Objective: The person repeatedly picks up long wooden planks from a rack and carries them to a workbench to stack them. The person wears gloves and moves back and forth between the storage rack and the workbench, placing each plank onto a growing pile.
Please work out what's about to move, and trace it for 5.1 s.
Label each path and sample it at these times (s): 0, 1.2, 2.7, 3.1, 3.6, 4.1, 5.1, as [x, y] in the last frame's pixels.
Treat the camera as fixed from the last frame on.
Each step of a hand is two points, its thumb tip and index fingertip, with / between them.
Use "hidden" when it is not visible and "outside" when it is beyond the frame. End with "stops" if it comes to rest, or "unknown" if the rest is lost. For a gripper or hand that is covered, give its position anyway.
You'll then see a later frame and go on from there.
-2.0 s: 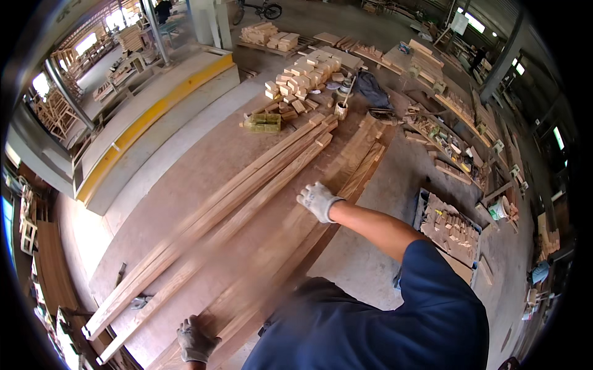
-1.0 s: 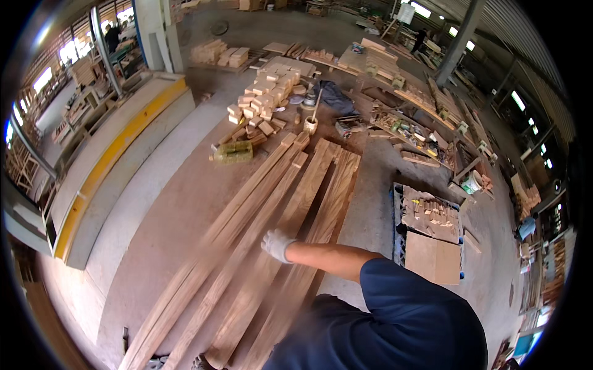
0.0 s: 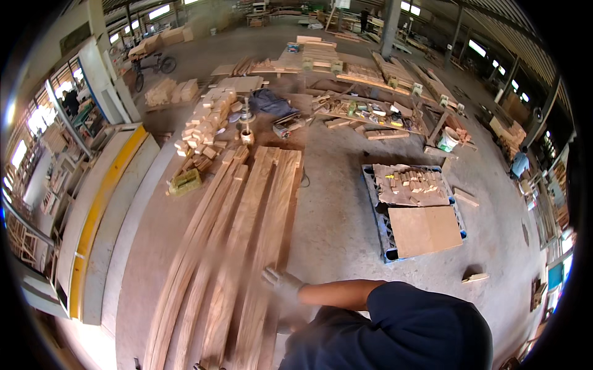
left hand: [221, 368]/[201, 361] [239, 331]/[225, 326] [392, 314]/[387, 313] [471, 279]/[470, 277] [461, 294]/[458, 293] [483, 290]/[481, 290] [508, 307]/[507, 307]
right hand: [280, 302]/[262, 278] [374, 366]/[377, 367] outside [450, 361]/[445, 365] [484, 347]/[480, 350] [489, 343]/[484, 346] unknown

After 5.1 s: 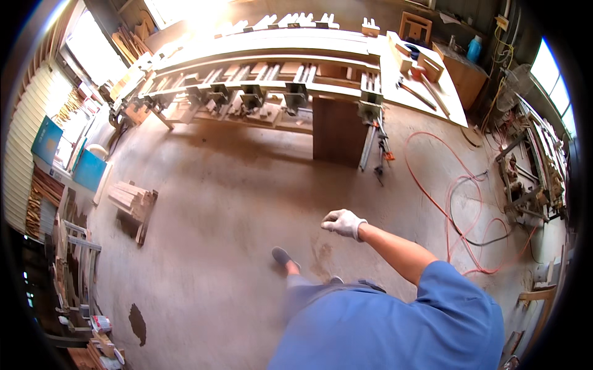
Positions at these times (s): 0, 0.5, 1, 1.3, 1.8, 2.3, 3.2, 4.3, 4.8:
long narrow wooden plank: [255, 56] [255, 56] [255, 56] [255, 56] [245, 66] [231, 63] [228, 72] [205, 81] [212, 77]
left hand: [290, 331]/[290, 331] [238, 252]/[238, 252] [237, 230]/[237, 231] [245, 223]/[248, 226] [245, 216]/[249, 218] [247, 208]/[249, 215] [245, 192]/[246, 197] [201, 198]/[204, 203] [193, 133]/[193, 134]
right hand: [324, 226]/[326, 224] [302, 142]/[305, 142] [298, 72]/[304, 68] [300, 75]/[298, 64] [305, 76]/[302, 70] [293, 80]/[289, 74] [285, 92]/[282, 83] [265, 103]/[270, 81] [262, 104]/[266, 81]

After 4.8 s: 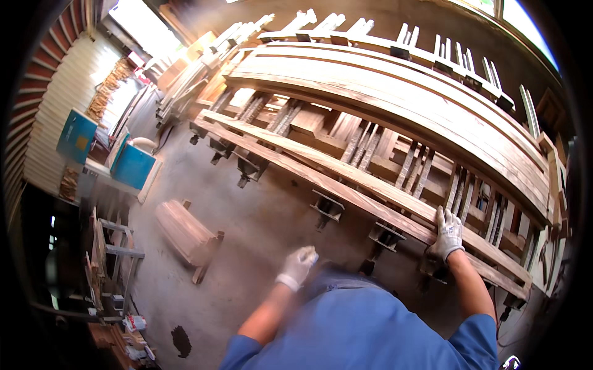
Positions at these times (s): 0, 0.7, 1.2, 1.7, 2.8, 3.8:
long narrow wooden plank: [375, 186] [341, 165] [325, 156] [336, 138] [363, 169] [402, 200]
long narrow wooden plank: [363, 203] [363, 203] [363, 203] [337, 169] [359, 196] [395, 210]
left hand: [314, 255]/[312, 249] [316, 184]/[313, 157] [308, 180]/[331, 157] [324, 165]/[339, 140] [303, 179]/[314, 171] [313, 181]/[335, 156]
right hand: [431, 248]/[445, 207] [419, 243]/[437, 211] [422, 245]/[430, 207] [426, 224]/[437, 188] [432, 235]/[432, 225] [423, 222]/[426, 213]

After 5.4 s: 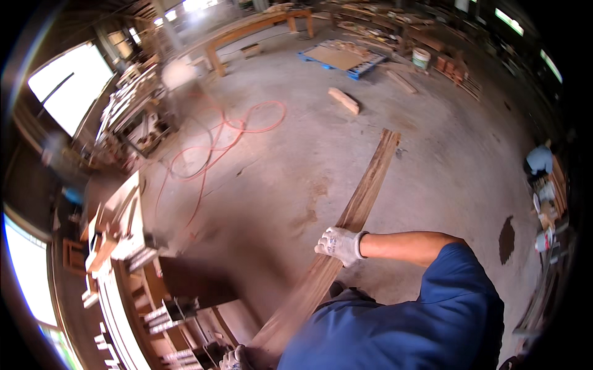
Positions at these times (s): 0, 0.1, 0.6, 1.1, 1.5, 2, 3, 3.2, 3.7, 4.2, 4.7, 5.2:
long narrow wooden plank: [313, 276] [322, 256] [318, 200] [284, 147] [268, 112] [264, 77] [261, 48] [256, 44] [251, 39] [245, 35] [233, 34] [230, 33]
long narrow wooden plank: [323, 281] [330, 263] [317, 209] [282, 152] [268, 115] [265, 78] [263, 48] [258, 44] [253, 38] [246, 34] [234, 34] [231, 33]
left hand: [257, 365]/[239, 350] [242, 337]/[228, 321] [219, 225]/[221, 196] [224, 155]/[232, 136] [230, 124]/[234, 110] [236, 90]/[236, 79] [248, 56]/[243, 56] [244, 49]/[242, 49] [238, 45]/[237, 43] [234, 40]/[232, 39] [225, 37]/[226, 36] [224, 35]/[225, 34]
right hand: [342, 260]/[321, 250] [344, 251]/[327, 238] [341, 215]/[336, 196] [329, 161]/[330, 150] [325, 118]/[321, 107] [306, 77]/[301, 72] [288, 44]/[284, 43] [285, 41]/[280, 40] [276, 36]/[272, 35] [267, 32]/[264, 31] [259, 29]/[257, 28] [257, 28]/[254, 26]

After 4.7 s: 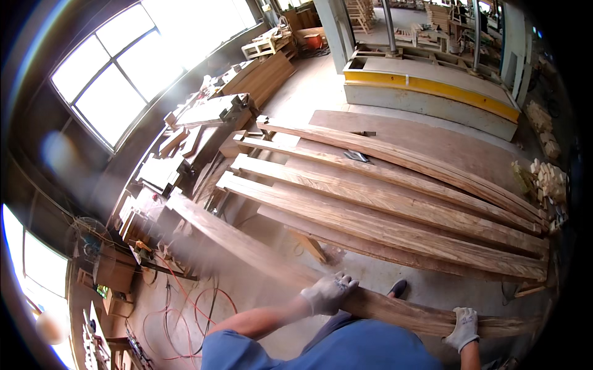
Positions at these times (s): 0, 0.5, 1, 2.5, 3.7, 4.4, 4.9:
long narrow wooden plank: [375, 300] [400, 240] [416, 243] [420, 249] [342, 225] stops
long narrow wooden plank: [372, 312] [398, 252] [414, 252] [418, 257] [340, 231] stops
thin wooden plank with notched ends: [394, 179] [394, 179] [394, 179] [394, 179] [405, 186] [374, 203] [379, 216]
left hand: [339, 299]/[354, 284] [372, 245]/[384, 228] [359, 239]/[373, 216] [365, 242]/[373, 218] [354, 169]/[359, 176] [375, 199]/[377, 203] [380, 204]/[379, 217]
right hand: [443, 336]/[455, 312] [465, 291]/[473, 264] [461, 264]/[462, 248] [447, 265]/[456, 247] [464, 209]/[465, 200] [477, 246]/[480, 235] [477, 256]/[480, 245]

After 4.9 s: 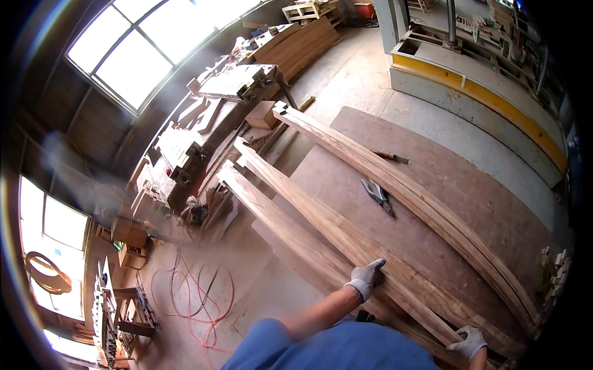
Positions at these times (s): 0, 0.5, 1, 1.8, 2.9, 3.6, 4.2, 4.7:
thin wooden plank with notched ends: [375, 273] [376, 274] [374, 284] [393, 281] [372, 290] [364, 296] [363, 326] [339, 369]
pair of long wooden planks: [422, 202] [422, 202] [422, 202] [433, 219] [382, 268] [378, 291] [380, 324] outside
left hand: [382, 258]/[378, 265] [382, 262]/[376, 270] [362, 280]/[363, 284] [373, 284]/[376, 285] [369, 265]/[377, 266] [378, 303]/[375, 311] [387, 324]/[397, 324] [364, 361]/[382, 357]
right hand: [447, 349]/[458, 336] [433, 348]/[442, 332] [460, 274]/[482, 242] [453, 263]/[465, 239] [412, 341]/[411, 330] [407, 343]/[400, 344] outside/[402, 355] outside

